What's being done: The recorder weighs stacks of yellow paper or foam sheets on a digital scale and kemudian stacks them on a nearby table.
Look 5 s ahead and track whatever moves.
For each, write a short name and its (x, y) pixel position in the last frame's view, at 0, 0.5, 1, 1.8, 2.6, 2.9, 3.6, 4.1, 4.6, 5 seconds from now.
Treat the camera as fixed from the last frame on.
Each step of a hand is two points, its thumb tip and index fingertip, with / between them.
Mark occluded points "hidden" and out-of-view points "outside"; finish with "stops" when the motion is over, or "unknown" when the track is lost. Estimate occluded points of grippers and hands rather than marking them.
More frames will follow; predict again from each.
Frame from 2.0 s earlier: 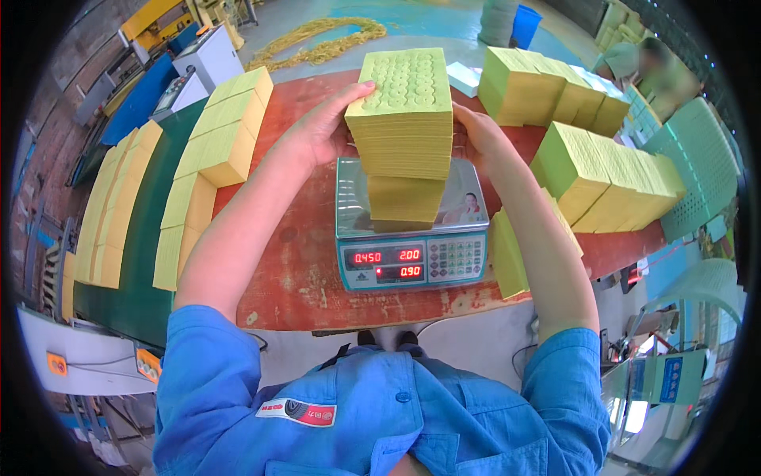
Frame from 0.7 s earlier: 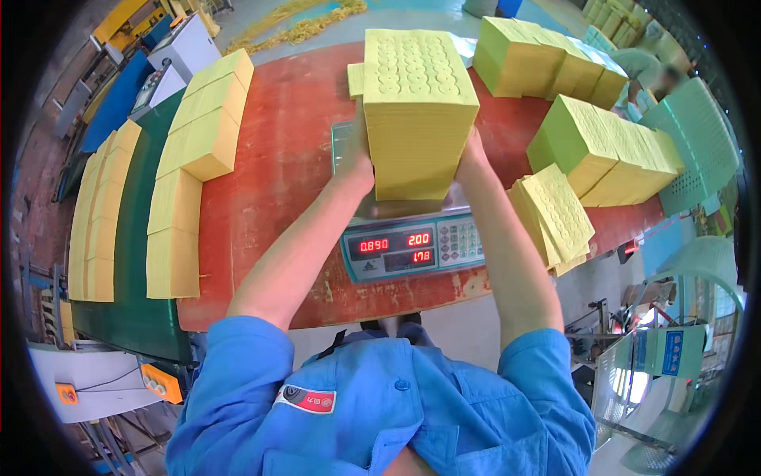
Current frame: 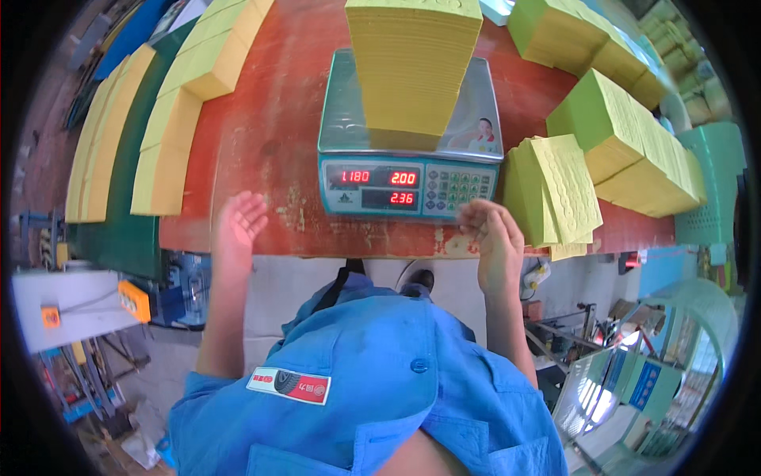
tall yellow paper stack: (410, 65) (410, 65) (410, 65) (414, 44) (400, 86) (406, 100) (527, 5) (499, 15) (506, 36) (482, 22)
left hand: (231, 194)/(250, 187) (313, 226)/(328, 216) (308, 117)/(321, 100) outside/(397, 0) (339, 4)/(373, 27) (333, 19)/(372, 36) outside outside outside/(508, 12) outside/(469, 9)
right hand: (495, 211)/(475, 202) (479, 259)/(465, 255) (459, 254)/(445, 248) (459, 44)/(452, 40) (422, 150)/(407, 159) (438, 163)/(422, 161) (563, 54)/(544, 57) (540, 60)/(528, 64) (523, 70)/(511, 69) (506, 54)/(500, 59)

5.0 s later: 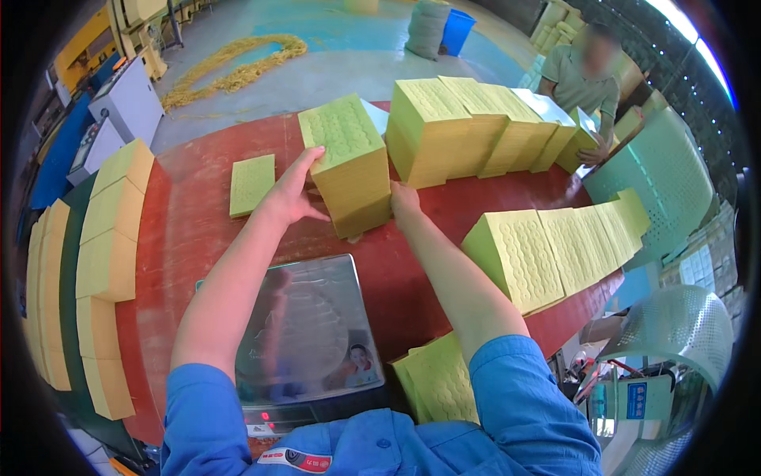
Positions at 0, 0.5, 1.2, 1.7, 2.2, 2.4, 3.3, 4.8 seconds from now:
tall yellow paper stack: (347, 164) (378, 153) (385, 138) (372, 139) stops
left hand: (316, 148)/(327, 159) (360, 141)/(355, 154) (377, 116)/(352, 122) (352, 245)/(328, 187) (441, 331)/(418, 289) (453, 323)/(435, 292) (470, 357)/(437, 311) (446, 350)/(395, 344)
right hand: (385, 185)/(382, 189) (373, 214)/(378, 228) (366, 190)/(376, 191) (553, 323)/(537, 317) (569, 296)/(564, 297) (564, 281)/(558, 285) (614, 244)/(609, 245) (618, 232)/(606, 230)

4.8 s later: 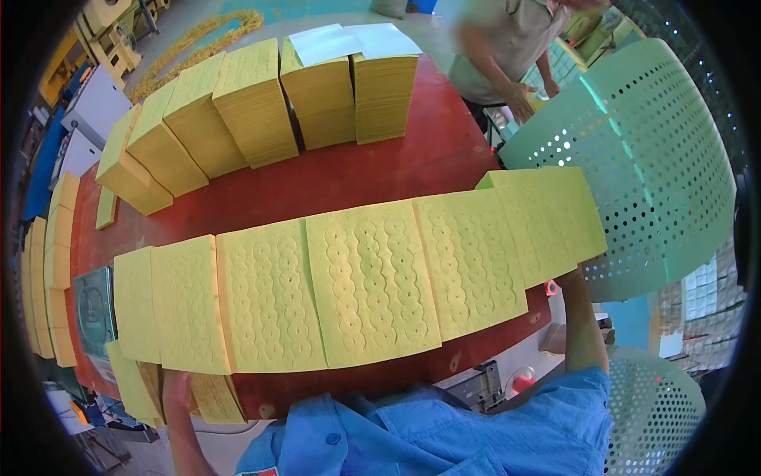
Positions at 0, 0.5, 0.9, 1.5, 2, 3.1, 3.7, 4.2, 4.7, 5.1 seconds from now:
row of yellow paper stacks: (357, 286) (339, 269) (313, 215) (297, 171) (243, 177) stops
left hand: (190, 360)/(173, 339) (184, 341)/(177, 324) (178, 310)/(161, 288) (165, 270)/(153, 250) (167, 254)/(152, 236) outside unknown
right hand: (570, 239)/(552, 230) (565, 212)/(544, 208) (551, 185)/(528, 180) (514, 140)/(499, 136) (474, 155)/(464, 158) (174, 420)/(183, 427) (110, 414)/(114, 419) (63, 369)/(65, 373) (45, 273)/(43, 264) (59, 230)/(60, 214)

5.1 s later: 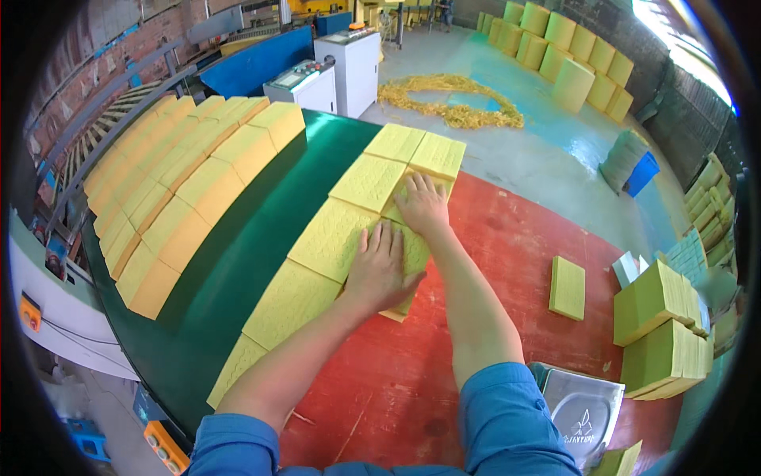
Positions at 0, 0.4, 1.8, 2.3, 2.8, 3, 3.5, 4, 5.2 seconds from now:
yellow paper stack: (398, 271) (404, 330) outside (587, 413) stops
yellow paper stack: (420, 200) (428, 249) (478, 448) (478, 448) (480, 438) (455, 427) outside outside (630, 408)
left hand: (419, 272)/(394, 228) (432, 339)/(405, 290) outside (555, 425)/(573, 412) (477, 438)/(470, 405) (443, 441)/(442, 401) outside/(317, 466) outside (651, 398)/(621, 373)
right hand: (395, 198)/(409, 178) (404, 245)/(421, 220) outside (585, 450)/(614, 419) (566, 475)/(594, 457) outside outside/(424, 462) outside (639, 393)/(624, 391)

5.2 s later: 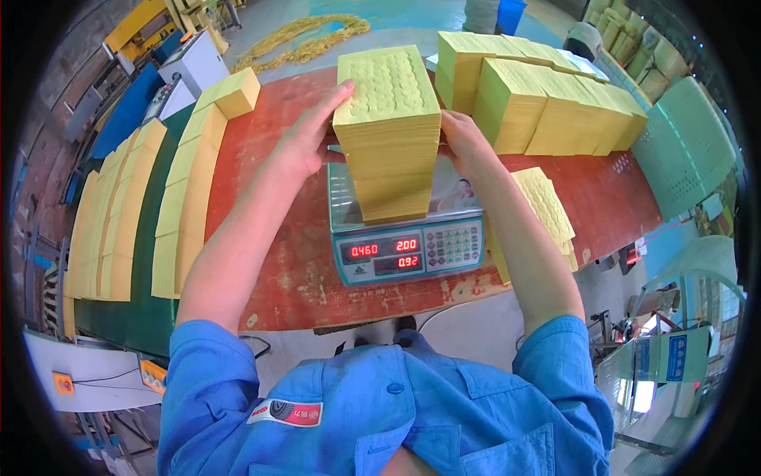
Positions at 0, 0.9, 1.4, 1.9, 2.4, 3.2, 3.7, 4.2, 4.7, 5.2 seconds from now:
yellow paper stack: (392, 190) (391, 181) (397, 167) stops
yellow paper stack: (386, 113) (386, 107) (395, 99) stops
thin bunch of yellow sheets: hidden hidden hidden hidden hidden (399, 68) (397, 64) (420, 185) (546, 203) (535, 205)
loose pile of yellow sheets: (541, 214) (541, 214) (541, 214) (541, 214) (541, 214) (541, 214) (541, 214) (541, 214) (541, 214) (528, 224)
left hand: (349, 81)/(359, 99) (356, 122)/(371, 118) (324, 135)/(334, 130) (246, 298)/(262, 280) (251, 306)/(271, 286) (403, 105)/(401, 82) (395, 99)/(396, 87) (413, 250)/(420, 237) (462, 266)/(461, 242) (533, 255)/(503, 233)
right hand: (428, 109)/(415, 119) (431, 116)/(412, 118) (466, 138)/(450, 129) (488, 310)/(469, 296) (479, 332)/(464, 318) (463, 286)/(446, 281) (439, 265)/(423, 268) (467, 215)/(438, 190) (571, 218)/(567, 192) (560, 205)/(558, 183)

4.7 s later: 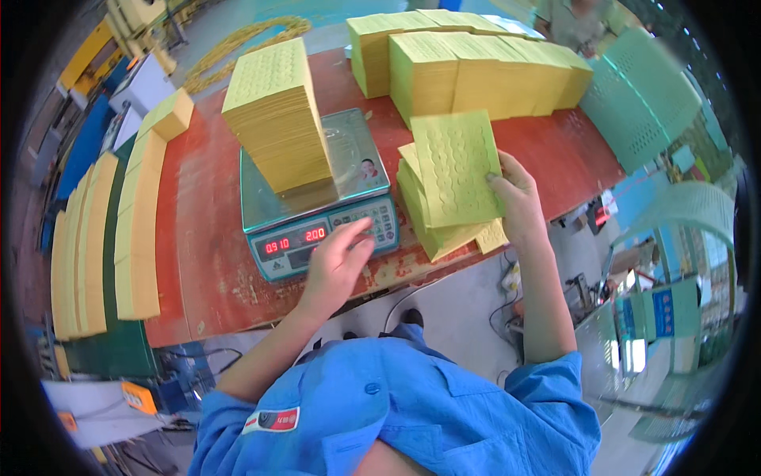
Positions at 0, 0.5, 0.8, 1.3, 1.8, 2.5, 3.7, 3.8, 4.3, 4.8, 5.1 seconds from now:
yellow paper stack: (295, 161) (295, 161) (295, 161) (295, 161) (297, 168) (292, 195) (566, 152) (576, 150) (590, 128) (594, 116) (602, 119)
yellow paper stack: (274, 95) (274, 95) (274, 95) (274, 95) (283, 101) (255, 147) (565, 113) (577, 114) (597, 101) (601, 94) (607, 102)
thin bunch of yellow sheets: (458, 168) (450, 172) (447, 182) (452, 178) stops
loose pile of yellow sheets: (438, 226) (447, 194) (445, 197) (448, 189) stops
left hand: (365, 248)/(364, 223) (447, 226)/(416, 207) (458, 240)/(418, 211) (200, 93)/(196, 88) (249, 78)/(269, 88) (221, 120)/(248, 128) (582, 114)/(570, 122) (592, 114)/(577, 119) (606, 104)/(582, 101) (614, 105)/(593, 103) (633, 140)/(612, 120)
right hand: (488, 179)/(481, 152) (482, 169)/(477, 145) (484, 179)/(478, 159) (366, 156)/(357, 131) (323, 98)/(310, 102) (311, 215)/(298, 218) (586, 155)/(578, 153) (593, 157)/(592, 154) (570, 154)/(576, 144) (566, 152)/(569, 145) (575, 150)/(573, 151)

